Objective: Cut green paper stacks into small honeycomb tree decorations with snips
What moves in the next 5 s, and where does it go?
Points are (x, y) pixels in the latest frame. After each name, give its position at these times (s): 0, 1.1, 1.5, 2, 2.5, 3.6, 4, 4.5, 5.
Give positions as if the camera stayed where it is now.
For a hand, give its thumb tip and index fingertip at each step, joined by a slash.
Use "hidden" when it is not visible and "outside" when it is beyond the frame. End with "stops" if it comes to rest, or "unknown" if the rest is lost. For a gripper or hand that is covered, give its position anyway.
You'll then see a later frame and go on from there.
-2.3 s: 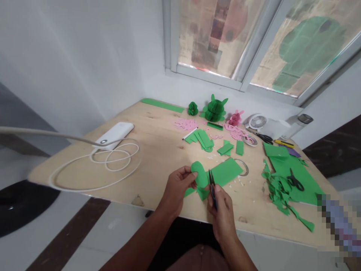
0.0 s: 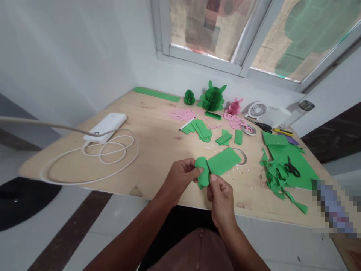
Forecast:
small thread snips: (209, 172) (207, 173) (207, 173) (207, 173) (207, 172) (211, 170) (218, 168) (214, 169) (209, 179)
rounded green paper piece: (202, 171) (198, 176) (194, 174) (195, 175) (195, 175) (197, 172) (198, 170) (194, 166) (195, 163)
left hand: (205, 169)/(203, 173) (204, 173)/(200, 175) (203, 169)/(198, 171) (203, 169)/(199, 173) (205, 169)/(200, 172) (205, 178)/(201, 181) (205, 175)/(200, 175) (203, 168)/(199, 170) (204, 166)/(200, 168)
right hand: (213, 176)/(209, 190) (211, 178)/(207, 191) (210, 178)/(201, 187) (210, 178)/(202, 186) (210, 178)/(202, 186) (212, 175)/(207, 183) (210, 171)/(211, 179) (210, 173)/(207, 180) (213, 177)/(203, 185)

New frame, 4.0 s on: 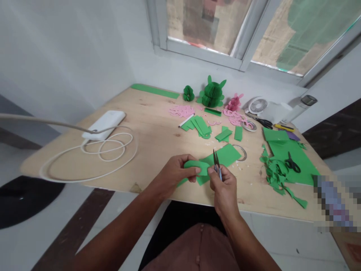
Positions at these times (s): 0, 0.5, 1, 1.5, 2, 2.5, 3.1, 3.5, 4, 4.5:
small thread snips: (217, 165) (213, 166) (208, 176) (208, 174) (208, 174) (209, 171) stops
left hand: (204, 172)/(199, 172) (202, 165)/(198, 167) (202, 163)/(199, 165) (203, 163)/(201, 167) (204, 164)/(202, 167) (205, 163)/(202, 168) (206, 163)/(205, 168) (207, 165)/(205, 171) stops
right hand: (209, 168)/(210, 175) (209, 170)/(206, 176) (212, 174)/(202, 182) (211, 174)/(203, 181) (212, 173)/(203, 183) (212, 173)/(205, 182) (213, 173)/(206, 185) (212, 173)/(215, 190) stops

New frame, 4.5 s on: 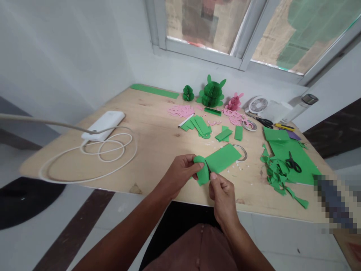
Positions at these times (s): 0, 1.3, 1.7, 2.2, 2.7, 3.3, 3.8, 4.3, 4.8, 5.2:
rounded green paper piece: (201, 169) (199, 175) (199, 175) (198, 175) (196, 176) (193, 176) (193, 177) (192, 177) (200, 176) (201, 174)
right hand: (212, 174)/(212, 190) (212, 174)/(208, 188) (212, 174)/(206, 187) (212, 175)/(204, 185) (212, 175)/(203, 183) (212, 175)/(205, 186) (211, 176)/(205, 188) (213, 175)/(205, 184) (207, 174)/(207, 178) (207, 172)/(209, 178)

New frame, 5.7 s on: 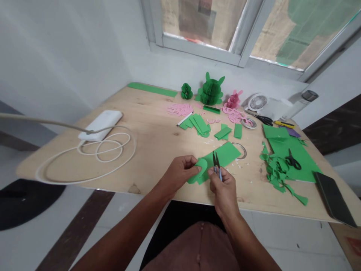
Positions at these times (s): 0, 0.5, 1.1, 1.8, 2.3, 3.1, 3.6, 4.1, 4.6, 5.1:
small thread snips: (217, 165) (215, 165) (213, 165) (209, 169) (210, 168) (210, 166) (211, 165) (209, 168) (212, 170) (216, 163)
rounded green paper piece: (198, 170) (198, 166) (194, 162) (194, 160) (195, 159) (195, 158) (195, 157) (193, 157) (192, 156) (198, 162)
left hand: (205, 169)/(200, 172) (204, 168)/(201, 170) (204, 167)/(201, 168) (205, 163)/(202, 164) (206, 162)/(203, 164) (206, 162)/(204, 163) (207, 161)/(204, 164) (204, 162)/(202, 163) (201, 162)/(199, 163) (202, 163)/(200, 167)
right hand: (210, 169)/(210, 174) (207, 169)/(209, 174) (208, 169)/(207, 176) (214, 170)/(205, 178) (214, 168)/(208, 180) (215, 168)/(210, 181) (215, 169)/(209, 179) (213, 171)/(207, 182) (216, 168)/(206, 175) (208, 168)/(212, 177)

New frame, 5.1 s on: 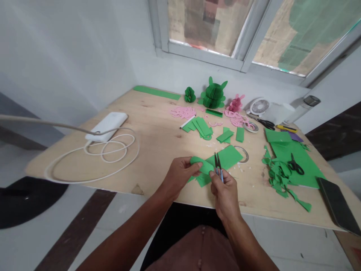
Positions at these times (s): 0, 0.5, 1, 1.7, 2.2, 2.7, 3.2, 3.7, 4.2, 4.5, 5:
small thread snips: (219, 166) (218, 166) (217, 167) (227, 174) (228, 175) (228, 174) (228, 174) (230, 175) (227, 176) (217, 189) (208, 188)
rounded green paper piece: (201, 165) (204, 166) (202, 167) (181, 157) stops
long green paper sheet: (226, 159) (226, 159) (226, 159) (226, 159) (226, 159) (226, 159) (226, 159) (226, 159) (226, 159) (216, 165) (213, 164)
left hand: (205, 165)/(203, 170) (201, 164)/(199, 167) (196, 165)/(197, 168) (166, 156)/(166, 149) (180, 163)/(183, 162) (190, 168)/(191, 168) (199, 178)/(200, 180) (188, 178)/(187, 173) (188, 177)/(189, 177) (195, 171)/(192, 164) (197, 171)/(193, 164)
right hand: (211, 171)/(215, 180) (210, 169)/(213, 177) (211, 169)/(213, 178) (221, 176)/(221, 182) (221, 178)/(221, 182) (222, 178)/(221, 183) (222, 179)/(222, 183) (224, 179)/(223, 184) (221, 180)/(221, 185) (219, 189)/(210, 198) (211, 186)/(205, 198)

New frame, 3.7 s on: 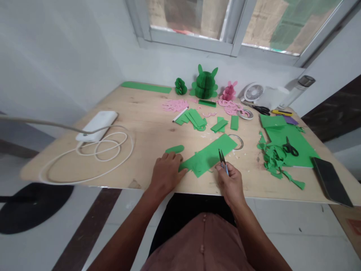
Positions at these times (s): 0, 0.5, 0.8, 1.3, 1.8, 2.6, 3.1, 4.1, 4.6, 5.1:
small thread snips: (223, 162) (221, 163) (210, 176) (202, 176) (202, 176) (202, 174) (201, 174) (199, 171) stops
left hand: (184, 169)/(182, 165) (182, 167)/(184, 167) (188, 161)/(185, 154) (189, 160)/(186, 154) (190, 163)/(187, 155) (191, 162)/(189, 154) (191, 163)/(189, 153) (192, 165)/(189, 168) (193, 167)/(191, 169) (193, 168)/(190, 170)
right hand: (217, 166)/(217, 171) (215, 168)/(215, 172) (212, 176)/(204, 185) (204, 174)/(199, 186) (202, 171)/(198, 182) stops

